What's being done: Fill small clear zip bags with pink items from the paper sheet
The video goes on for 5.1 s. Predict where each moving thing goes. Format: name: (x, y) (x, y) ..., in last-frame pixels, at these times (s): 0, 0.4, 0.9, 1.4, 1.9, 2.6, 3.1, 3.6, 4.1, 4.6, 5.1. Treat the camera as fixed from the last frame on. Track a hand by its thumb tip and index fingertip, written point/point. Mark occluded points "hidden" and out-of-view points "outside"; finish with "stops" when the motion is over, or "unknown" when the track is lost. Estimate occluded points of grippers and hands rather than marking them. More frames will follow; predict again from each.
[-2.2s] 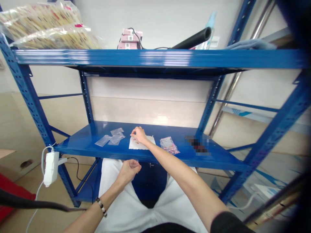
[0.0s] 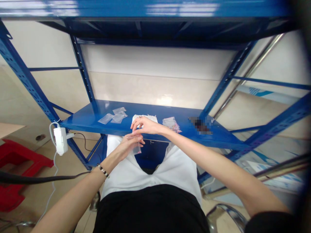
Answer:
small clear zip bag: (137, 148) (137, 147) (138, 147) (136, 145) (137, 144) (136, 145) (136, 145) (137, 147) (140, 153) (140, 155) (153, 168)
left hand: (142, 137)/(143, 137) (143, 137)/(143, 137) (147, 146)/(147, 145) (141, 134)/(141, 135) (140, 133)/(140, 134) (143, 136)/(141, 136) (142, 136)/(140, 136) (143, 136)/(141, 138) (145, 141)/(146, 142) (152, 152)/(150, 152) (159, 168)/(163, 163)
right hand: (133, 133)/(133, 133) (135, 121)/(134, 125) (142, 114)/(140, 115) (140, 118)/(137, 118) (137, 116)/(136, 116) (128, 125)/(129, 124) (137, 115)/(137, 119) (139, 121)/(140, 120) (135, 119)/(135, 119) (144, 141)/(144, 143) (158, 155)/(156, 159)

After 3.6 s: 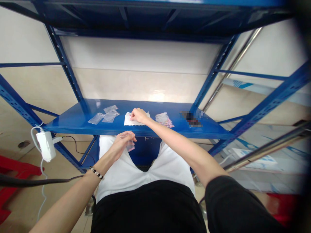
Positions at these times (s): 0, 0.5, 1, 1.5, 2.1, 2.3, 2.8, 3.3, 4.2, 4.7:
small clear zip bag: (130, 145) (134, 151) (134, 153) (147, 164) (148, 145) (149, 145) (150, 143) (148, 152) (149, 154) (151, 158)
left hand: (136, 133)/(135, 135) (138, 138)/(139, 140) (146, 149)/(144, 149) (153, 164)/(158, 158) (152, 156)/(151, 154) (153, 156)/(153, 155) (150, 154)/(149, 154) (145, 144)/(143, 146) (145, 143)/(143, 148) (148, 147)/(146, 152)
right hand: (132, 118)/(132, 117) (128, 117)/(128, 117) (137, 139)/(137, 141) (152, 151)/(150, 155) (157, 141)/(155, 138) (154, 146)/(154, 150) (156, 145)/(155, 149) (154, 147)/(153, 152) (156, 145)/(152, 152) (156, 146)/(154, 154)

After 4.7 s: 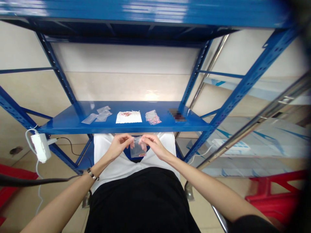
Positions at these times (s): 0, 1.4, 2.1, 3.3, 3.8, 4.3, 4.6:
small clear zip bag: (138, 148) (137, 155) (146, 159) (153, 114) stops
small clear zip bag: (105, 114) (105, 114) (105, 114) (105, 114) (105, 114) (104, 111) (106, 107)
left hand: (134, 138)/(134, 144) (139, 146)/(135, 152) (140, 156)/(130, 159) (139, 153)/(140, 157) (139, 153)/(141, 156) (133, 150)/(135, 153) (131, 143)/(133, 145)
right hand: (141, 137)/(140, 144) (137, 147)/(140, 151) (145, 152)/(144, 156) (154, 108)/(151, 109) (147, 106)/(140, 102) (108, 113)/(106, 114) (115, 105)/(113, 100)

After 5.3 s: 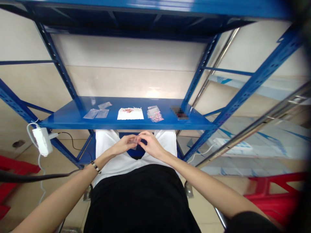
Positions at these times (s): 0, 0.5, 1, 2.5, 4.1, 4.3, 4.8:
small clear zip bag: (135, 142) (133, 138) (136, 136) hidden (116, 128) (115, 125) (113, 128)
left hand: (138, 144)/(141, 140) (131, 142)/(138, 133) (129, 143)/(140, 134) (139, 153)/(141, 150) (125, 128)/(122, 132) stops
right hand: (140, 141)/(137, 142) (141, 143)/(130, 139) (142, 138)/(138, 139) (137, 158)/(136, 160) unknown

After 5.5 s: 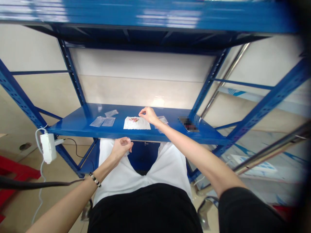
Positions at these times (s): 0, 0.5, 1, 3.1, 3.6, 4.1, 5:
small clear zip bag: (125, 144) (128, 146) (128, 145) (127, 145) (127, 144) (128, 145) (129, 151)

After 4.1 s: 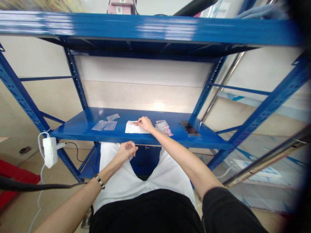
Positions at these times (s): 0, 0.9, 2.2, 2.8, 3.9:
small clear zip bag: (130, 150) (131, 156) (131, 158) (131, 159) (147, 149)
left hand: (139, 147)/(134, 151) (139, 147)/(134, 149) (139, 146)/(138, 149) (142, 152)/(139, 152) (148, 158)/(147, 162)
right hand: (138, 124)/(138, 124) (127, 142)/(127, 142) (137, 125)/(137, 124) (130, 133)/(131, 133) (156, 150)/(155, 146)

